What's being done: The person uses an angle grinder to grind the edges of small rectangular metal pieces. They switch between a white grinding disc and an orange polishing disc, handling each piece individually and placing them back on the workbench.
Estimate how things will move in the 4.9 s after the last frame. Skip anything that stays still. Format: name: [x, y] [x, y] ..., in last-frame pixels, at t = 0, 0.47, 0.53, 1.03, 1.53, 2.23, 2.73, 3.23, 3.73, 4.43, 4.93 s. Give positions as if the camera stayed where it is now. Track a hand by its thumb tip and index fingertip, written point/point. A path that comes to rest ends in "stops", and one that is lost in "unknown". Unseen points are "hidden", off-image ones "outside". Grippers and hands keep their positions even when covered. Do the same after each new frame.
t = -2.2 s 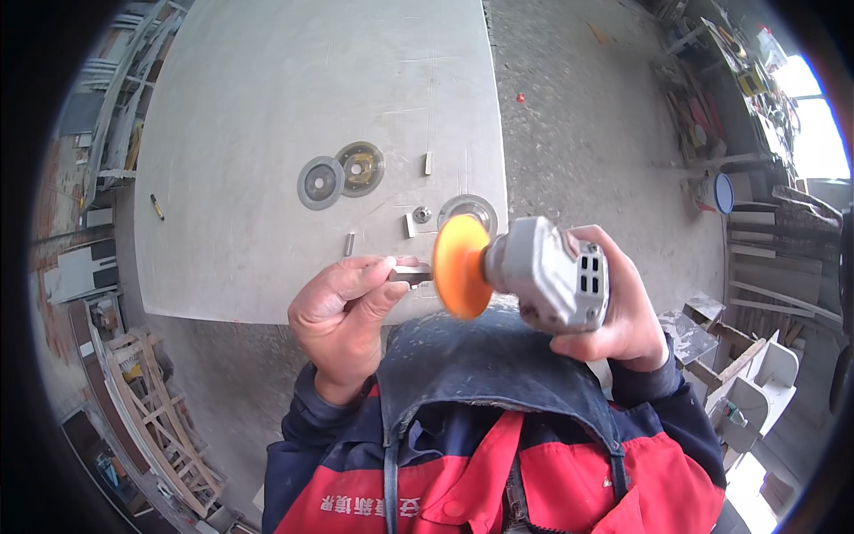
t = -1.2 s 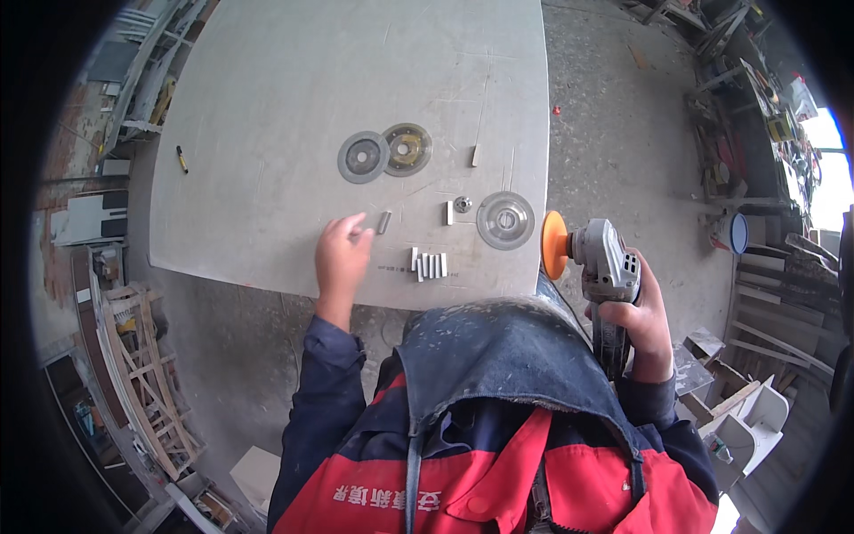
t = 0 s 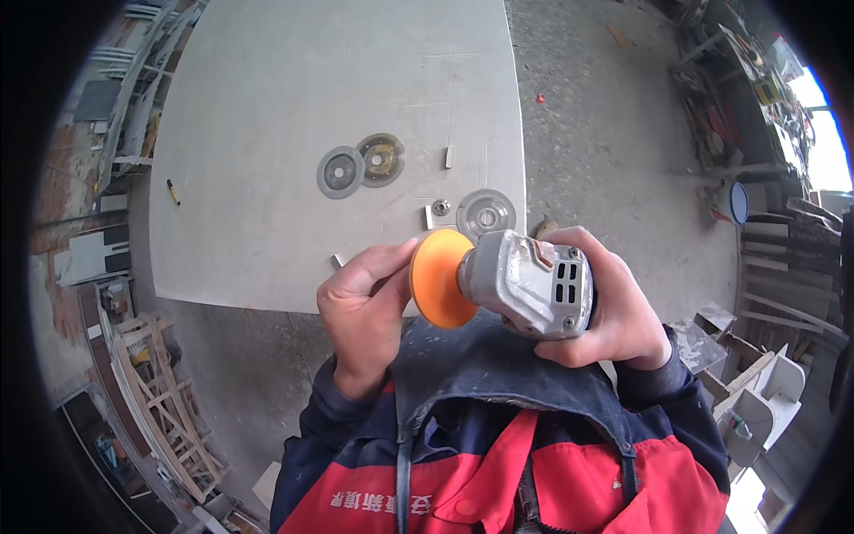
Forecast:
angle grinder with orange disc: [520, 282] [545, 260] [552, 255] [596, 250] [549, 281] [540, 279] [593, 256] [600, 259] [606, 269] [568, 268] [555, 269]
small rectangular metal piece: hidden [422, 263] [419, 261] [454, 320] [425, 260] [423, 261] [311, 261] [322, 267] stops
small rectangular metal piece: [428, 218] [428, 218] [428, 218] [428, 218] [428, 218] [428, 218] [428, 218] [428, 218] [414, 212] [408, 249] [414, 252]
left hand: [415, 262]/[416, 239] [407, 274]/[398, 243] [403, 272]/[397, 241] [434, 327]/[451, 313] [411, 268]/[403, 242] [413, 283]/[402, 256] [310, 256]/[310, 249] [396, 224]/[381, 207] [411, 216]/[409, 200] [391, 256]/[400, 220] [402, 258]/[398, 226]
right hand: [545, 352]/[534, 247] [559, 315]/[551, 242] [565, 308]/[559, 239] [598, 305]/[592, 233] [563, 349]/[557, 249] [557, 343]/[550, 251] [595, 308]/[592, 245] [598, 312]/[600, 248] [599, 317]/[606, 254] [574, 330]/[574, 243] [568, 335]/[564, 243]

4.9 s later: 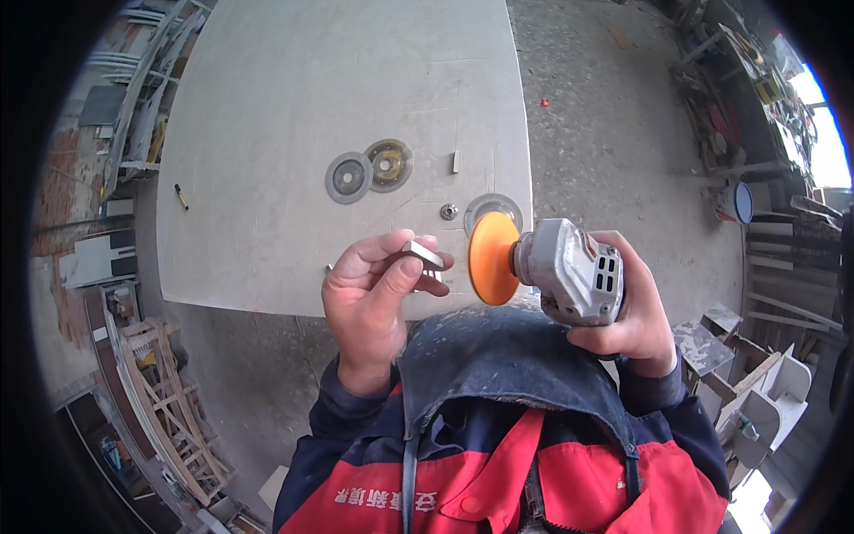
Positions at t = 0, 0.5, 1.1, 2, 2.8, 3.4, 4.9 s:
angle grinder with orange disc: [560, 271] [536, 279] [546, 268] [583, 264] [535, 283] [554, 262] [590, 262]
small rectangular metal piece: [423, 255] [423, 259] [435, 266] [433, 280] [429, 274] [425, 269] [337, 275]
left hand: [411, 262]/[407, 230] [420, 275]/[415, 249] [421, 278]/[413, 253] [419, 286]/[434, 260] [433, 276]/[422, 251] [403, 276]/[391, 254] [414, 274]/[409, 266]
right hand: [574, 335]/[569, 246] [557, 346]/[549, 247] [564, 326]/[553, 244] [588, 323]/[585, 239] [556, 351]/[546, 249] [568, 318]/[562, 242] [589, 313]/[592, 245]

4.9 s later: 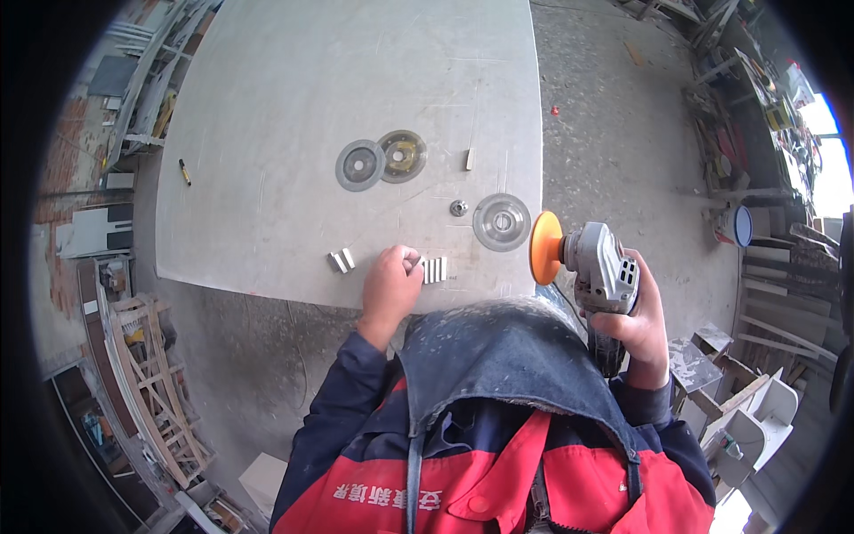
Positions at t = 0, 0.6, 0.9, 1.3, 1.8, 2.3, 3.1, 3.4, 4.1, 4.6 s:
angle grinder with orange disc: [598, 268] [599, 268] [598, 269] [584, 264] [568, 269] [548, 281] [584, 260] [596, 260] [566, 278] [552, 280]
small rectangular metal piece: hidden [410, 252] [425, 244] [438, 258] [464, 255] [464, 250] [463, 241] [484, 316] [477, 243] [429, 240]
left hand: [416, 268]/[412, 260] [407, 255]/[402, 250] [425, 250]/[423, 237] [430, 264]/[427, 240] [444, 264]/[439, 242] [447, 259]/[443, 238] [436, 249]/[431, 230] [457, 316]/[466, 307] [449, 256]/[445, 223] [455, 261]/[449, 230]
right hand: [594, 318]/[600, 253] [596, 319]/[598, 258] [596, 318]/[598, 256] [588, 318]/[587, 246] [579, 331]/[574, 248] [564, 347]/[559, 252] [590, 314]/[588, 241] [599, 317]/[596, 241] [578, 342]/[573, 254] [569, 342]/[562, 251]

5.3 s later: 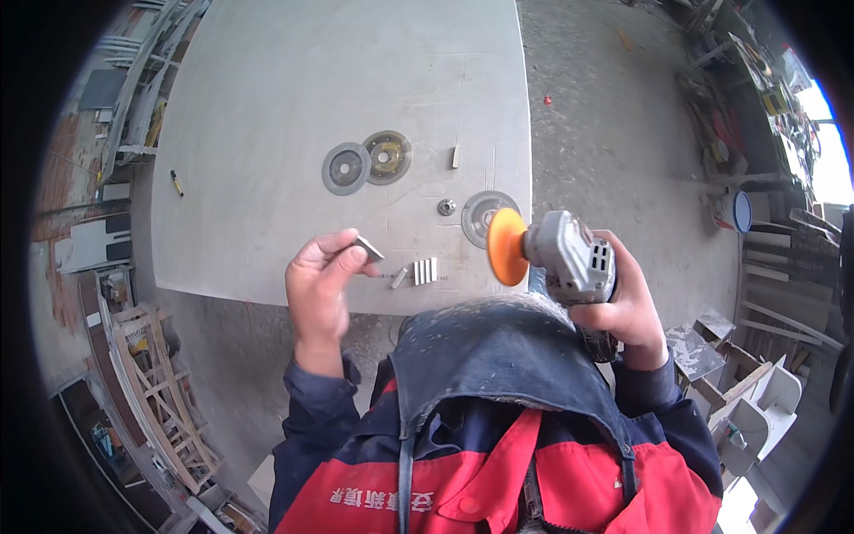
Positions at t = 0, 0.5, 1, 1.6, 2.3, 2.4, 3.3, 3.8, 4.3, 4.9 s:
angle grinder with orange disc: [566, 258] [585, 258] [577, 263] [521, 280] [529, 274] [536, 263] [560, 269] [527, 283] [538, 273] [582, 253]
small rectangular metal piece: [370, 248] [345, 257] stops
small rectangular metal piece: [399, 278] [399, 278] [401, 262] [409, 257] [420, 264] [417, 270] [433, 266] [431, 265] [429, 263] [362, 261]
left hand: [359, 256]/[356, 237] [391, 275]/[386, 259] [397, 264]/[395, 246] [404, 270]/[403, 246] [406, 275]/[401, 250] [402, 278]/[397, 251] [419, 271]/[417, 244] [423, 272]/[420, 248] [415, 272]/[406, 245] [381, 261]/[370, 239]
right hand: [573, 311]/[568, 240] [585, 310]/[584, 247] [578, 318]/[575, 246] [542, 342]/[534, 250] [547, 329]/[541, 247] [551, 319]/[545, 243] [565, 330]/[564, 243] [545, 350]/[541, 251] [555, 329]/[548, 247] [582, 305]/[582, 239]

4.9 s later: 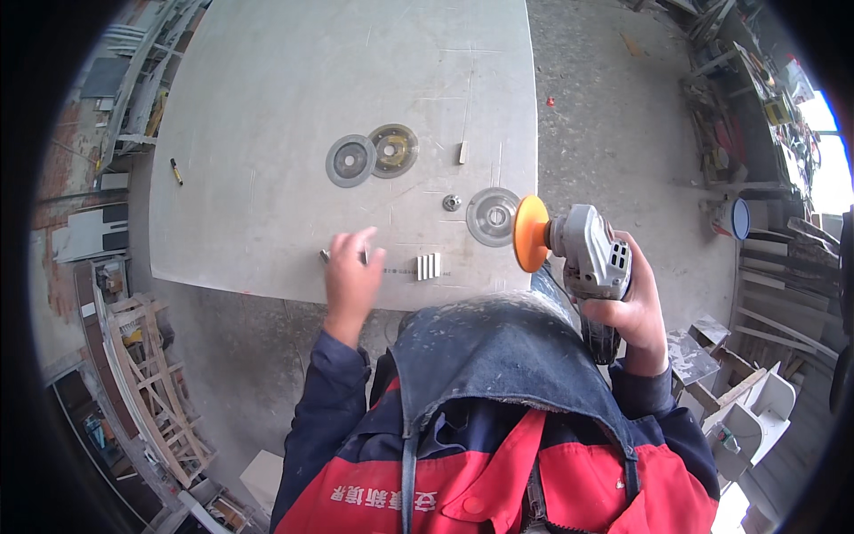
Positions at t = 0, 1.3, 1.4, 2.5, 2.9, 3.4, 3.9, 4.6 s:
angle grinder with orange disc: [588, 252] [596, 255] [595, 255] [535, 275] [567, 250] [585, 256] [559, 272] [542, 278]
small rectangular metal piece: [419, 267] [432, 269] [433, 269] [438, 248] [442, 256] [457, 318] [442, 254] [443, 253]
left hand: [382, 255]/[372, 233] [435, 277]/[439, 245] [431, 273]/[435, 242] [437, 260]/[436, 235] [433, 266]/[432, 247] [447, 320]/[465, 307] [428, 256]/[428, 230] [435, 262]/[433, 239]
right hand: [588, 304]/[588, 239] [593, 307]/[593, 240] [592, 307]/[593, 240] [553, 335]/[549, 249] [574, 304]/[572, 237] [588, 311]/[587, 238] [567, 332]/[567, 250] [559, 335]/[556, 251]

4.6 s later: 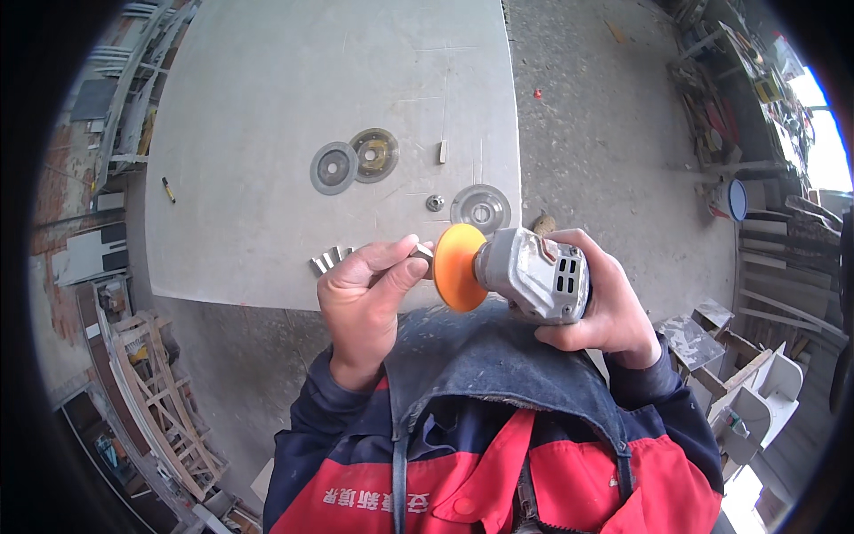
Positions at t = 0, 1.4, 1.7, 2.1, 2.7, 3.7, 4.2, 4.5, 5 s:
angle grinder with orange disc: [524, 274] [574, 250] [575, 247] [550, 258] [513, 276] [577, 237] [561, 257] [531, 272] [522, 276]
small rectangular metal piece: [423, 254] [356, 251] stops
small rectangular metal piece: hidden [437, 287] [432, 279] [427, 259] hidden [442, 300] [418, 262] [424, 246] hidden
left hand: [415, 264]/[411, 241] [442, 296]/[439, 274] [435, 287]/[439, 261] [419, 265]/[420, 237] [413, 256]/[414, 231] [424, 303]/[430, 298] [412, 269]/[417, 243] [414, 259]/[412, 229] [419, 263]/[418, 238]
right hand: [544, 331]/[538, 246] [574, 302]/[575, 238] [575, 298]/[576, 235] [557, 313]/[557, 238] [534, 336]/[528, 248] [575, 293]/[573, 222] [564, 315]/[563, 235] [544, 333]/[541, 244] [539, 336]/[533, 246]

